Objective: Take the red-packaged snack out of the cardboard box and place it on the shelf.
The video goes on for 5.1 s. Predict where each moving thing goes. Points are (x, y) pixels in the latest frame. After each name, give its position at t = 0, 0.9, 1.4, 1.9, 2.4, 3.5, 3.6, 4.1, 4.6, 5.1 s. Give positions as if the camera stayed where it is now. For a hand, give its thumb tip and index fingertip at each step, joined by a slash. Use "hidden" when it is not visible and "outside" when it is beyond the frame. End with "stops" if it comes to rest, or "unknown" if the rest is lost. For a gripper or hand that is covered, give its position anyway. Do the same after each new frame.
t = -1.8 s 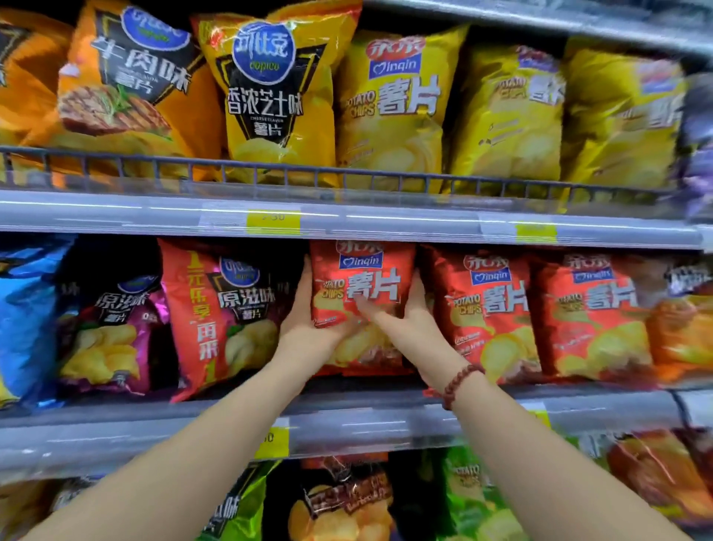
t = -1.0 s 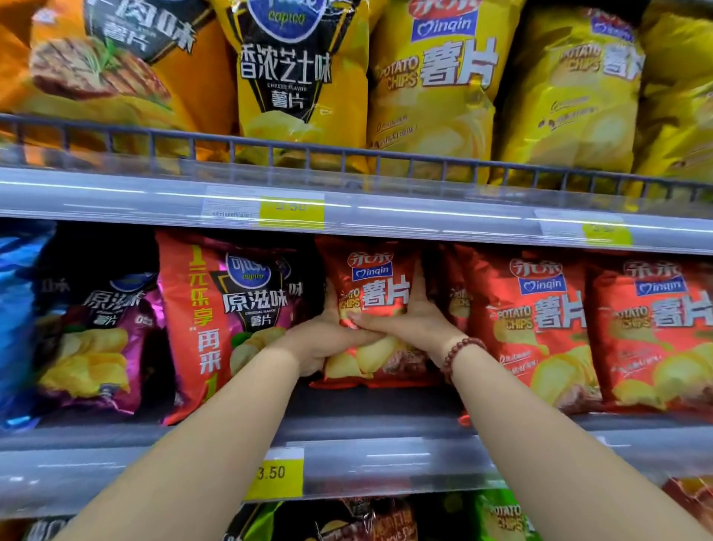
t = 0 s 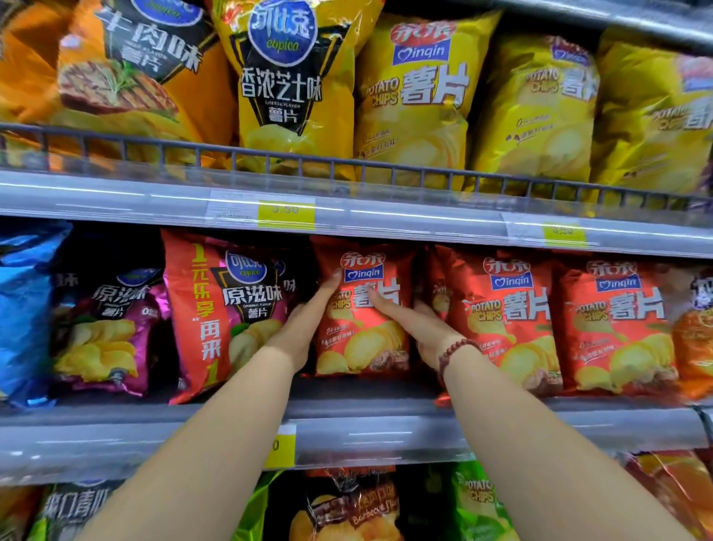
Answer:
red potato chip bag: (504, 321) (504, 321) (504, 321) (513, 323) (507, 325) (487, 323) (494, 322) (497, 327) stops
red potato chip bag: (616, 327) (616, 327) (616, 327) (616, 327) (616, 327) (616, 327) (616, 327) (612, 326) (594, 327) (580, 328)
left hand: (353, 271)/(345, 290) (355, 273)/(356, 297) (360, 277)/(330, 302) (513, 330)/(448, 318) (506, 290)/(452, 249) (505, 306)/(440, 271) (507, 312)/(437, 277) (622, 344)/(575, 314) (621, 280)/(580, 298) (621, 279)/(543, 286)
right hand: (366, 294)/(382, 295) (368, 273)/(377, 304) (387, 295)/(396, 316) (512, 344)/(544, 302) (523, 265)/(527, 260) (526, 287)/(482, 316) (530, 290)/(504, 320) (674, 319)/(670, 315) (660, 318)/(604, 315) (644, 305)/(605, 292)

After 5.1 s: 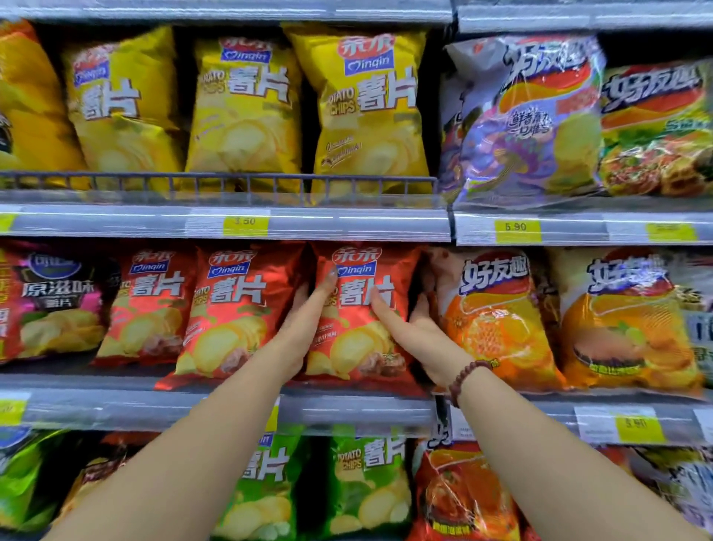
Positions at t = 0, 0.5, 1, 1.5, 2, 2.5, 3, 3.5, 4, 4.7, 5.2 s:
orange chip bag: (496, 318) (496, 318) (496, 318) (487, 320) (476, 318) (480, 317) (489, 320) stops
yellow-orange chip bag: (624, 321) (624, 321) (624, 321) (624, 321) (624, 321) (624, 321) (624, 321) (605, 317) (607, 315) (606, 313) (611, 307)
left hand: (343, 266)/(328, 276) (353, 279)/(341, 245) (369, 308)/(364, 283) (489, 284)/(430, 282) (476, 271)/(433, 274) (491, 330)/(487, 283) (562, 327)/(541, 287) (653, 302)/(558, 294) (630, 309)/(562, 269) (617, 348)/(599, 279) (612, 371)/(575, 348)
right hand: (363, 292)/(404, 281) (355, 276)/(377, 246) (389, 319)/(403, 285) (527, 270)/(515, 291) (517, 259)/(499, 280) (482, 341)/(496, 278) (561, 326)/(558, 279) (641, 327)/(629, 324) (620, 338)/(643, 301) (603, 360)/(628, 268) (602, 379)/(617, 331)

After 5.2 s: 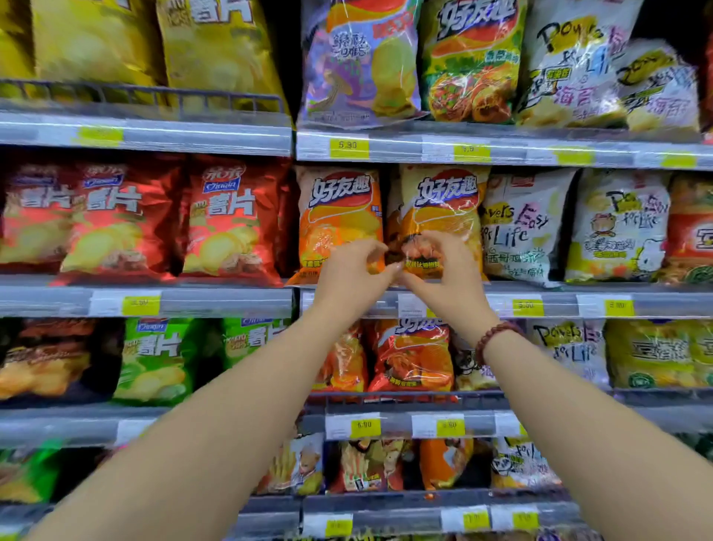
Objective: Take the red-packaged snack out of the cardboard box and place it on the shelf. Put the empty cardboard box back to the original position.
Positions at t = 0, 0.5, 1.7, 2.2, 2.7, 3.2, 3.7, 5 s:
left hand: (400, 261)/(386, 247) (204, 396)/(201, 382) outside outside outside outside outside outside
right hand: (396, 269)/(420, 234) (263, 385)/(297, 353) outside outside outside outside outside unknown

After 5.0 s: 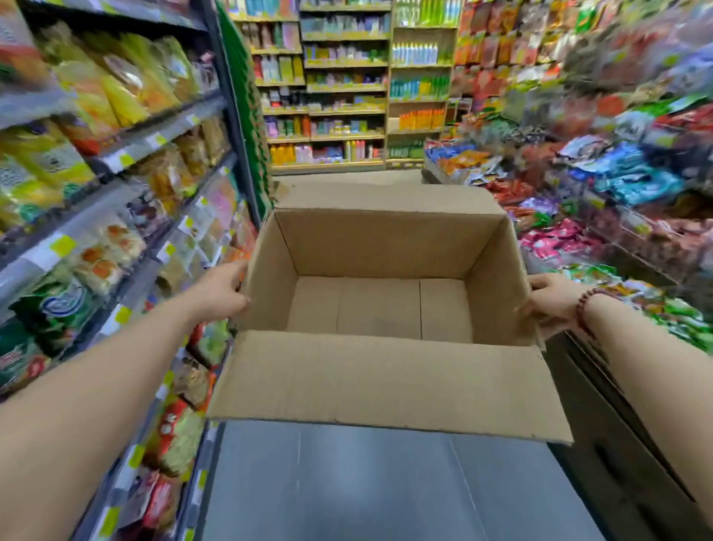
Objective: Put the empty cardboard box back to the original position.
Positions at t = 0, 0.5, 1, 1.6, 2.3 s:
open cardboard box: (380, 309) (508, 264) (548, 285) (539, 343) (516, 393)
left hand: (250, 304)/(263, 273) (409, 233)/(418, 224) (479, 237)/(486, 234) (490, 290)/(496, 292) (473, 343)/(480, 346)
right hand: (522, 314)/(511, 304) (642, 302)/(633, 290) (647, 348)/(645, 341) (594, 416)/(594, 414) (539, 460)/(547, 460)

